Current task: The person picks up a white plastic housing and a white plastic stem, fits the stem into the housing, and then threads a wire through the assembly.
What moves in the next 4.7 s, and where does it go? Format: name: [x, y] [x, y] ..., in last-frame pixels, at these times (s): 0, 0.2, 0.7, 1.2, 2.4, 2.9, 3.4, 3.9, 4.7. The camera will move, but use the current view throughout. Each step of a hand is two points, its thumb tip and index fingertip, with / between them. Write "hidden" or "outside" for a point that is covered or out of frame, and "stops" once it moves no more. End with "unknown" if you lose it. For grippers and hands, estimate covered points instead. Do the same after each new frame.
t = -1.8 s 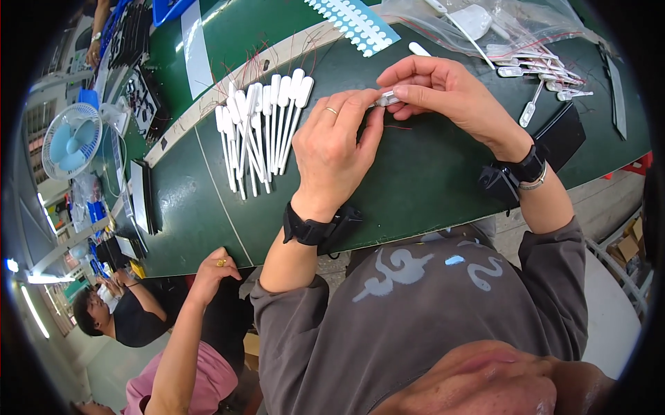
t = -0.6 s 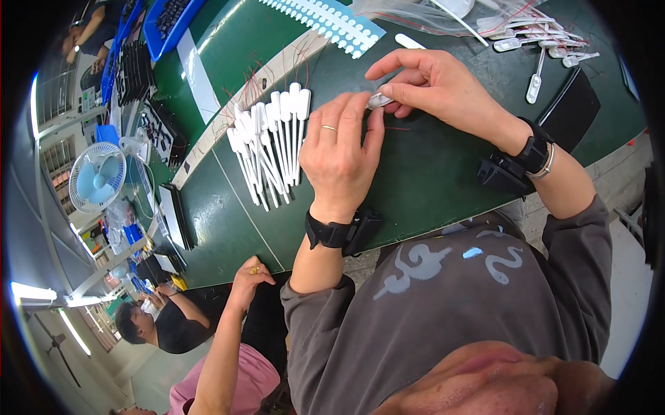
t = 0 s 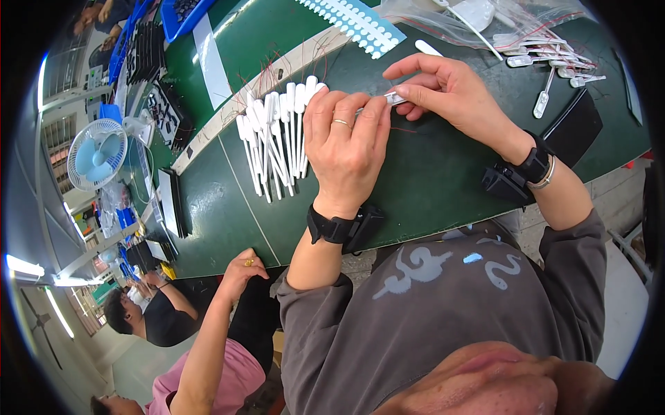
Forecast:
left hand: [382, 111]/[378, 101] [381, 111]/[378, 104] [380, 115]/[378, 105] [380, 118]/[378, 108] [382, 115]/[382, 106] [379, 115]/[376, 106] [381, 116]/[376, 109] [386, 119]/[381, 117] [366, 106]/[370, 103]
right hand: [402, 90]/[388, 80] [401, 93]/[390, 82] [400, 99]/[389, 88] [406, 100]/[387, 85] [397, 103]/[381, 85] [399, 102]/[385, 93] [401, 107]/[388, 99] [404, 108]/[395, 100] [406, 85]/[396, 94]

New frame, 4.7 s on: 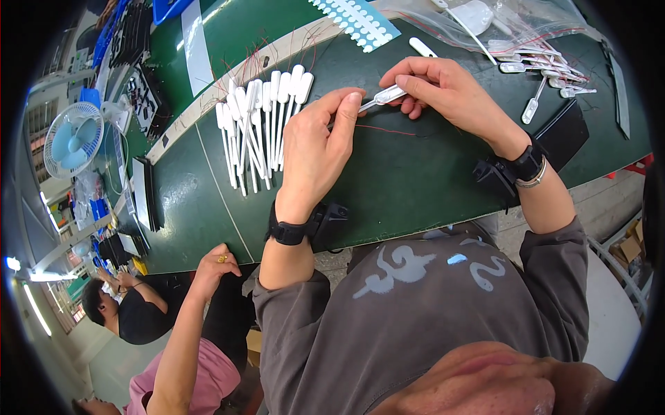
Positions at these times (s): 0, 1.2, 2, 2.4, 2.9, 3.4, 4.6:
left hand: [354, 98]/[358, 96] [354, 101]/[360, 100] [367, 112]/[367, 109] [370, 117]/[369, 111] [372, 117]/[369, 106] [375, 118]/[373, 104] [375, 119]/[380, 112]
right hand: [397, 80]/[386, 89] [408, 84]/[406, 70] [410, 82]/[407, 72] [408, 89]/[399, 83] [405, 94]/[400, 90] [404, 93]/[403, 91] [406, 104]/[399, 99]

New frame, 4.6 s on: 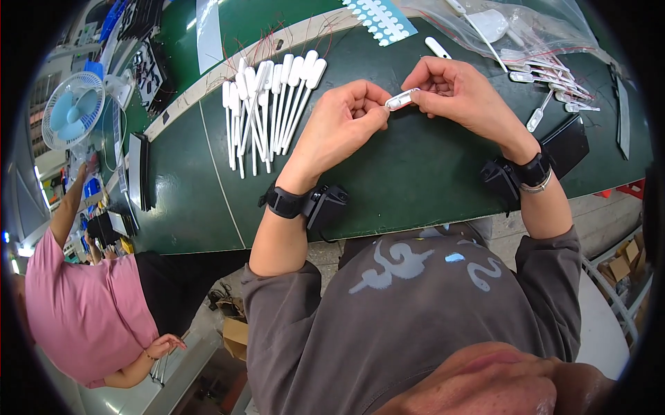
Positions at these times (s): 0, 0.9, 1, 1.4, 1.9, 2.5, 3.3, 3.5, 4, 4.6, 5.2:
white plastic housing half with red wire: [393, 104] [390, 105] [389, 103] [387, 98] [386, 96] [386, 97] [385, 97] [386, 97] [389, 99] [388, 104] [376, 127]
left hand: [385, 111]/[389, 105] [399, 113]/[394, 105] [397, 112]/[392, 104] [391, 107]/[390, 104] [392, 106]/[391, 104] [394, 105]/[394, 105] [395, 105]/[395, 103] [393, 106]/[394, 104] [396, 108]/[398, 105] [394, 113]/[392, 109] [341, 65]/[359, 75]

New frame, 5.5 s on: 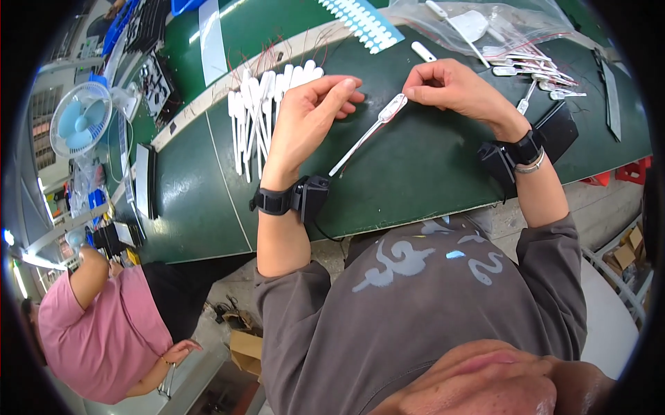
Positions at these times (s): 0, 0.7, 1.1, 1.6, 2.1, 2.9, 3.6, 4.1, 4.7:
white plastic housing half with red wire: [376, 126] [461, 130] [445, 109] [432, 108] [441, 112] [436, 113] [440, 116] [436, 125] [425, 130]
white plastic stem cover half: [427, 55] [444, 90] [444, 94] [443, 101] [458, 111] [450, 110] [456, 108] [449, 116] [436, 122]
left hand: [351, 80]/[359, 85] [429, 63]/[416, 55] [380, 43]/[375, 38] [418, 112]/[415, 90] [430, 124]/[430, 102] [421, 123]/[424, 102] [423, 121]/[430, 103] [429, 133]/[429, 113] [429, 137]/[429, 123]
right hand: [409, 93]/[416, 102] [508, 119]/[505, 128] [492, 102]/[487, 112] [468, 103]/[463, 113] [460, 107]/[455, 114] [452, 109]/[447, 117] [447, 122]/[441, 114] [449, 131]/[445, 117] [449, 132]/[443, 121]

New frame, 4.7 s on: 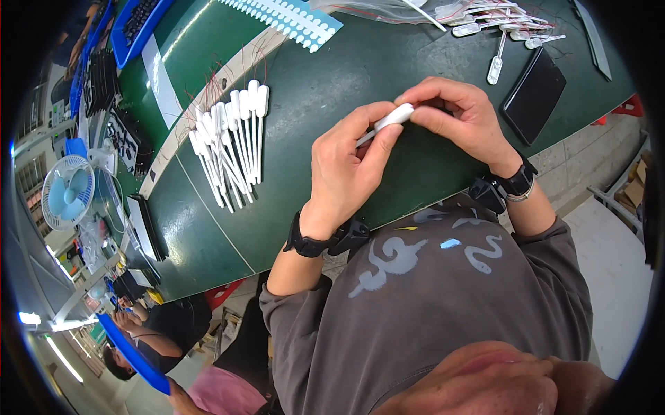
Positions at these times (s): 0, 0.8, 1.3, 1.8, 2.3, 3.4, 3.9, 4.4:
white plastic housing half with red wire: [388, 122] [391, 122] [391, 126] [388, 130] [390, 133] [397, 132] [369, 46] [347, 82]
white plastic stem cover half: [388, 120] [390, 121] [392, 125] [387, 128] [389, 131] [396, 130] [369, 46] [346, 81]
left hand: [393, 129]/[391, 113] [384, 130]/[390, 118] [390, 129]/[393, 122] [392, 134]/[385, 122] [392, 140]/[387, 129] [392, 139]/[391, 126] [366, 129]/[358, 104] [368, 106]/[370, 80]
right hand: [414, 118]/[405, 108] [417, 114]/[412, 109] [413, 123]/[410, 117] [410, 131]/[404, 119] [415, 134]/[407, 121] [412, 136]/[410, 119] [423, 68]/[409, 88] [391, 88]/[383, 123]

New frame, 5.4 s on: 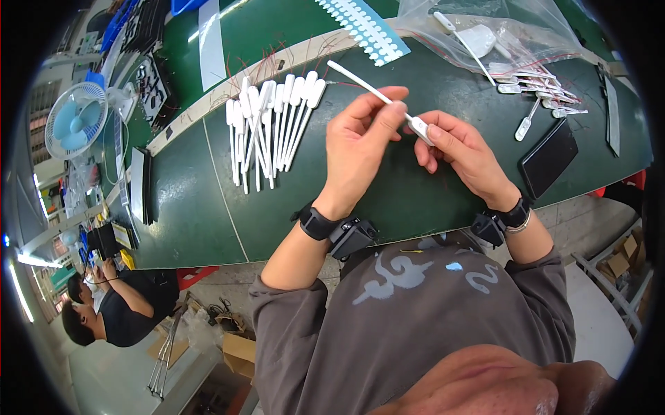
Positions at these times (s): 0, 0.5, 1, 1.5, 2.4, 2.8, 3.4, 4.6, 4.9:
white plastic housing half with red wire: [387, 101] [398, 110] [403, 114] [408, 113] [412, 115] [412, 115] [420, 119] [424, 116] [419, 119]
white plastic stem cover half: [387, 100] [399, 109] [403, 113] [408, 112] [412, 113] [412, 114] [420, 119] [425, 115] [419, 119]
left hand: [398, 108]/[403, 104] [393, 103]/[405, 98] [412, 121]/[410, 111] [366, 90]/[373, 80] [375, 99]/[375, 90] [382, 102]/[384, 88] [399, 118]/[402, 103] stops
right hand: [430, 129]/[413, 135] [421, 139]/[412, 124] [423, 133]/[413, 119] [425, 129]/[414, 128] [428, 125]/[419, 125] [427, 127]/[419, 124] [433, 126]/[434, 118] [432, 124]/[432, 112] [435, 129]/[432, 117]

